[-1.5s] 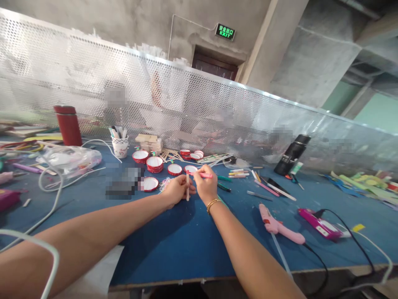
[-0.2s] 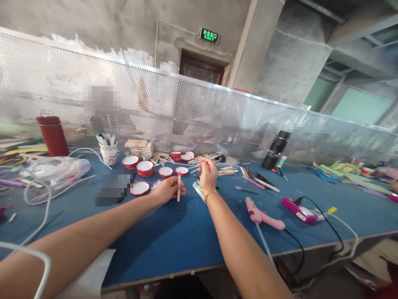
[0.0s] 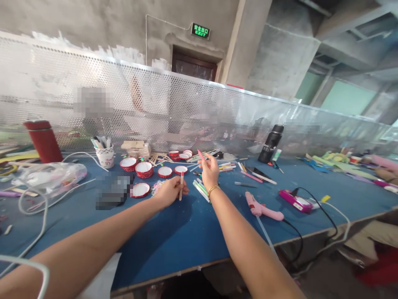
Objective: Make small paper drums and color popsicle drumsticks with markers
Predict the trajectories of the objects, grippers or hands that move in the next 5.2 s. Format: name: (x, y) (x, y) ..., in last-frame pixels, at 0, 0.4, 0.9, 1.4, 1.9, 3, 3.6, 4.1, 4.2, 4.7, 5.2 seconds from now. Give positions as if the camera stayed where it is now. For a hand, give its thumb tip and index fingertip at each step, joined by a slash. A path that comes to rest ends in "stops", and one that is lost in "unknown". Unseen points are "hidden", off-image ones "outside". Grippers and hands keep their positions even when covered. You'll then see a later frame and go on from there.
pink marker: (203, 159) (208, 160) (206, 160) (202, 163) (214, 188) hidden hidden hidden hidden hidden (211, 190)
turquoise marker: hidden hidden hidden hidden hidden hidden hidden (201, 183) (202, 183) (201, 167) (197, 184)
right hand: (204, 159)/(203, 155) (210, 161)/(206, 160) (205, 163)/(206, 162) (202, 168)/(202, 166) (215, 190)/(215, 192) (202, 175)/(197, 175) (216, 193)/(215, 191) (207, 188)/(206, 187) (208, 188)/(206, 185) (199, 162)/(205, 167) (189, 177)/(189, 179)

